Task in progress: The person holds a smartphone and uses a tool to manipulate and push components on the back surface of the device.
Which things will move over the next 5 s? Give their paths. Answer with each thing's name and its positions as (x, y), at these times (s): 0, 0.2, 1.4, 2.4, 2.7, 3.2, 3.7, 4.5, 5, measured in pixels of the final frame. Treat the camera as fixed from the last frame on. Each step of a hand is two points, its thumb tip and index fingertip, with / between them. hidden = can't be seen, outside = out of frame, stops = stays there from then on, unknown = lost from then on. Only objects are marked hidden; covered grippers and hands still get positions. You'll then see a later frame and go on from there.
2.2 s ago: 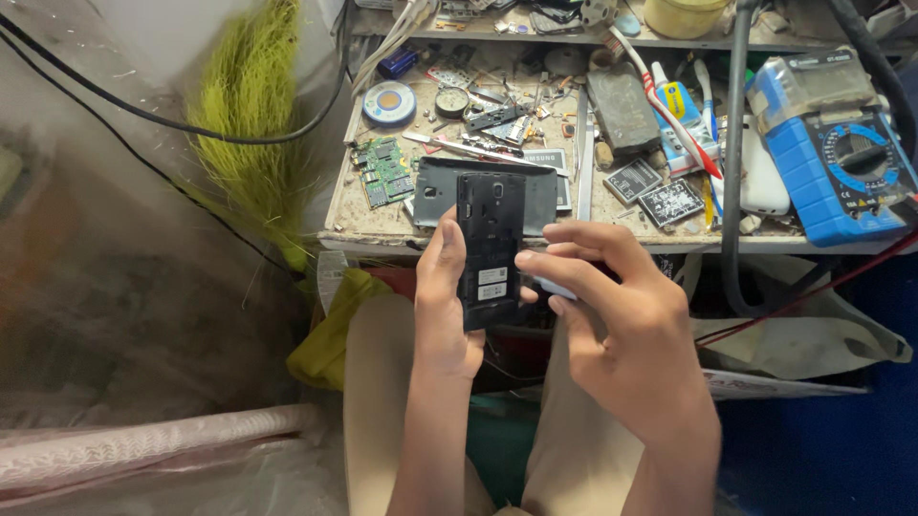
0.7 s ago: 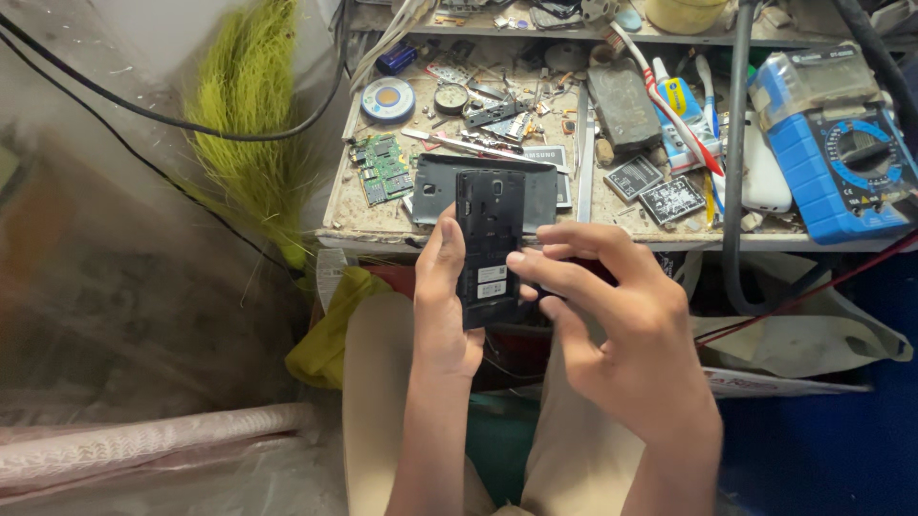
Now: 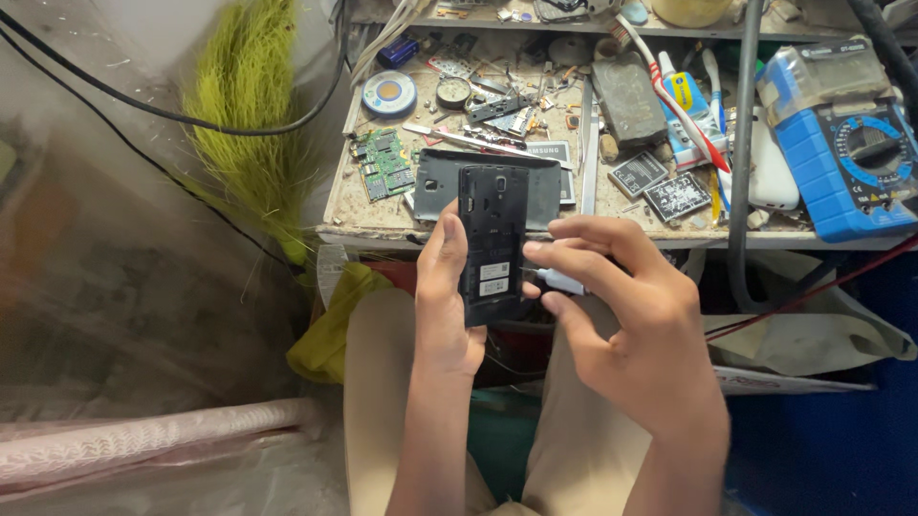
small silver precision screwdriver: (571, 284) (590, 276) (549, 275) (601, 287) (591, 277) (585, 276) (563, 282) (588, 277) (586, 278)
left hand: (445, 214)/(495, 191) (445, 216)/(497, 191) (446, 216)/(497, 197) (452, 228)/(502, 209) (445, 217)/(501, 194) (443, 219)/(496, 195) stops
right hand: (553, 296)/(538, 248) (564, 266)/(558, 225) (559, 272)/(541, 238) (572, 284)/(569, 236) (558, 286)/(562, 220) (559, 273)/(551, 221) (571, 294)/(531, 240) (554, 279)/(562, 220) (553, 279)/(559, 219)

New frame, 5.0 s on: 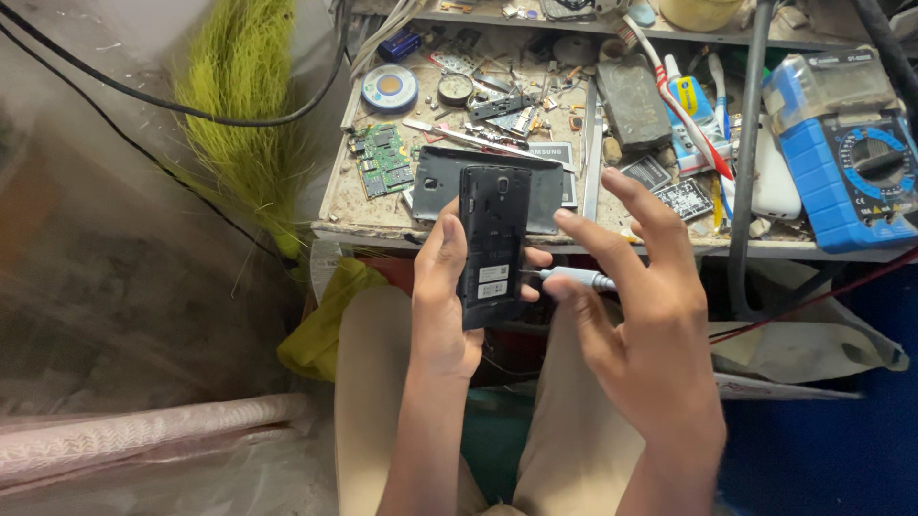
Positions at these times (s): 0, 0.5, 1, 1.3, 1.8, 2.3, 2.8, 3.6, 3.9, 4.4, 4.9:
black smartphone without back cover: (493, 245) (494, 244) (495, 247) (494, 246) (493, 246) (494, 247) (492, 244) (464, 266) (418, 278) (350, 254) (352, 247)
small silver precision screwdriver: (591, 280) (592, 278) (598, 282) (590, 283) (598, 276) (598, 276) (573, 296) (595, 289) (592, 274) (540, 172) (522, 153)
left hand: (442, 215)/(495, 187) (443, 216)/(496, 187) (446, 218)/(498, 192) (443, 218)/(496, 188) (440, 217)/(493, 187) (443, 217)/(496, 185) (440, 217)/(494, 190) (401, 229)/(473, 220) (345, 242)/(426, 209) (282, 237)/(342, 183) (283, 232)/(340, 180)
right hand: (556, 280)/(565, 218) (559, 272)/(561, 218) (569, 271)/(560, 219) (547, 296)/(571, 216) (566, 266)/(597, 199) (574, 254)/(595, 202) (537, 300)/(548, 260) (570, 290)/(591, 262) (578, 285)/(573, 247) (515, 181)/(514, 180) (503, 173)/(500, 162)

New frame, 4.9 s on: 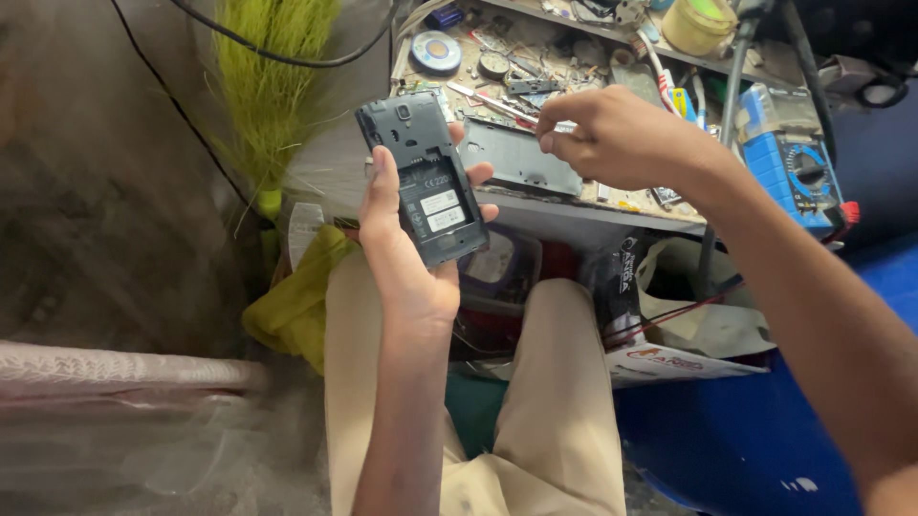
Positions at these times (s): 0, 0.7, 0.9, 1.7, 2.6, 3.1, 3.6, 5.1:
black smartphone without back cover: (425, 179) (440, 183) (443, 185) (473, 191) (485, 194) (489, 195) stops
small silver precision screwdriver: (565, 128) (610, 114) (624, 110) (596, 273) (575, 297) (579, 299) (584, 296) (590, 295)
left hand: (372, 152)/(420, 119) (391, 153)/(442, 123) (387, 158)/(449, 128) (412, 174)/(476, 143) (445, 174)/(483, 143) (457, 176)/(493, 148) (457, 175)/(495, 148) (434, 190)/(493, 161)
right hand: (548, 142)/(541, 135) (564, 132)/(560, 124) (610, 132)/(579, 85) (574, 285)/(580, 253) (550, 297)/(561, 278) (555, 295)/(561, 283) (559, 283)/(565, 282) (551, 291)/(569, 248)

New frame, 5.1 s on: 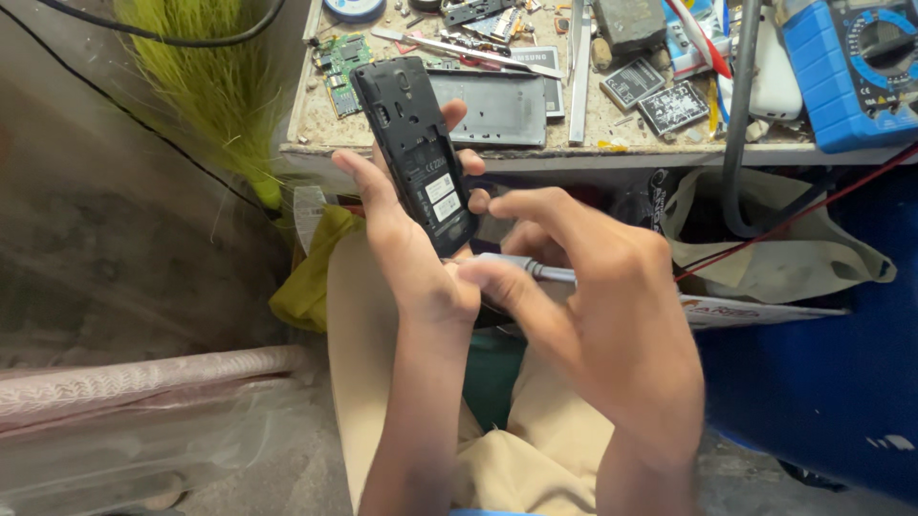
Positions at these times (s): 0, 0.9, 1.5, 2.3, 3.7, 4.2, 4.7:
small silver precision screwdriver: (528, 267) (517, 270) (519, 269) (515, 273) (527, 261) (523, 265) (497, 282)
left hand: (336, 158)/(414, 104) (344, 153)/(430, 119) (361, 146)/(428, 115) (353, 144)/(425, 101) (345, 137)/(455, 117) (342, 144)/(436, 128) (339, 144)/(425, 123)
right hand: (476, 268)/(494, 208) (481, 289)/(495, 219) (464, 270)/(493, 229) (463, 269)/(490, 232) (472, 256)/(494, 216) (465, 253)/(476, 216) (456, 287)/(436, 237)

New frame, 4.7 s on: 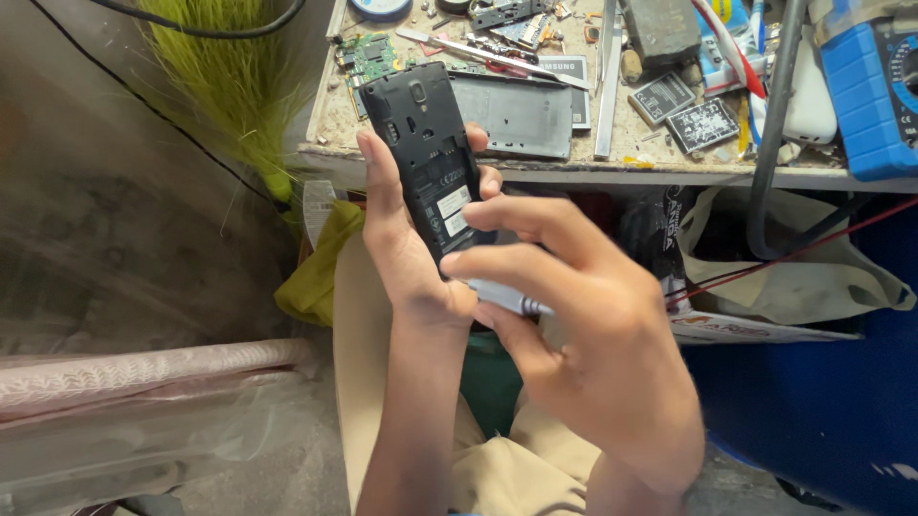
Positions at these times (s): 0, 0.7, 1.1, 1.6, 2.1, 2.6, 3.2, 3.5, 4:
small silver precision screwdriver: (514, 300) (504, 306) (505, 305) (506, 304) (472, 287) (486, 299) (515, 296) (508, 303) (496, 315)
right hand: (470, 303)/(453, 252) (468, 315)/(459, 269) (460, 333)/(449, 274) (453, 321)/(459, 269) (441, 343)/(431, 311) (442, 352)/(428, 320) (482, 300)/(479, 251) (478, 322)/(456, 297) (457, 320)/(460, 276)

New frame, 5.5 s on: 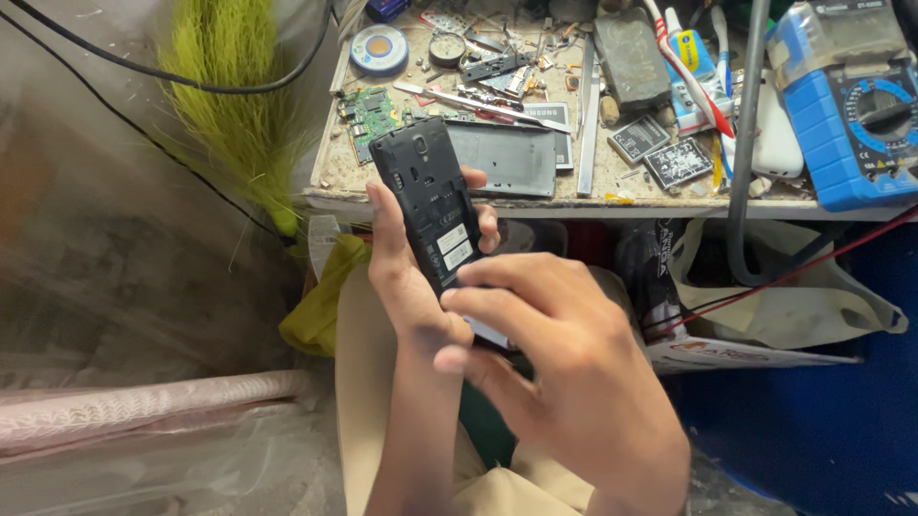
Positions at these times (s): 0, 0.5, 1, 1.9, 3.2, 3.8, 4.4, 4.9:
right hand: (450, 359)/(461, 306) (454, 350)/(459, 305) (445, 338)/(444, 303) (476, 332)/(461, 288) (454, 392)/(419, 354) (470, 358)/(435, 331) (465, 335)/(460, 320) (480, 340)/(477, 316)

